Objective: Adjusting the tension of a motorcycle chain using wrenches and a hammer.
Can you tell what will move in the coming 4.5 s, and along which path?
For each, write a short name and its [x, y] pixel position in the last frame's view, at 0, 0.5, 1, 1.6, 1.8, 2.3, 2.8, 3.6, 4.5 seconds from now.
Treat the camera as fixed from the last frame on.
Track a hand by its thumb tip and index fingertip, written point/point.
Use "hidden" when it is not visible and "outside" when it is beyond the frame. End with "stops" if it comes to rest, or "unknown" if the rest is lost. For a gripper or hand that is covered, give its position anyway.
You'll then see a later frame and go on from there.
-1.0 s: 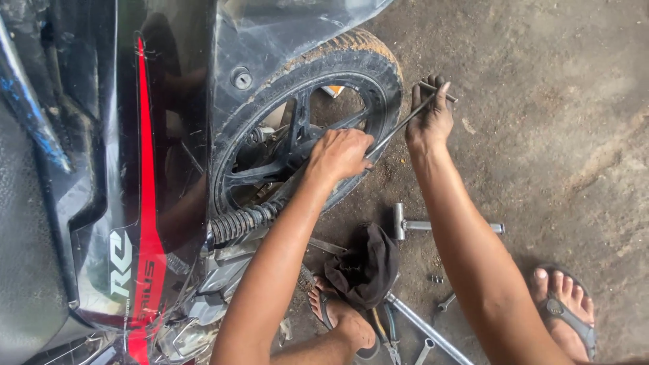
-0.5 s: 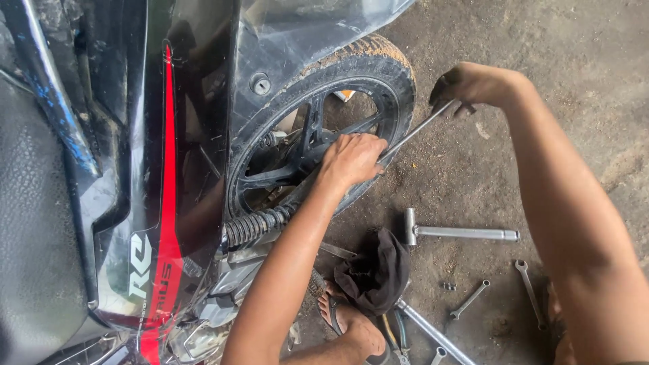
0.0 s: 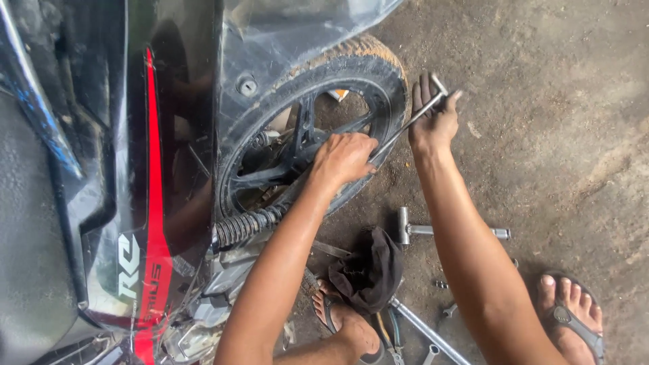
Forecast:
long T-handle socket wrench: [408, 124] [406, 125] [419, 108] [425, 125] [426, 131] [414, 123] [420, 123] [409, 109] [398, 125]
left hand: [368, 169]/[368, 155] [370, 170]/[368, 158] [381, 153]/[377, 148] [380, 162]/[381, 149] [379, 163]/[378, 153] [372, 165]/[370, 158] [377, 165]/[374, 157] [374, 152]/[369, 155] [363, 150]/[349, 140]
right hand: [456, 93]/[443, 81] [425, 69]/[420, 69] [481, 47]/[454, 48] [490, 68]/[470, 66] [493, 91]/[475, 86] [466, 82]/[451, 77] [442, 94]/[443, 109] [448, 69]/[442, 65] [431, 85]/[414, 85]

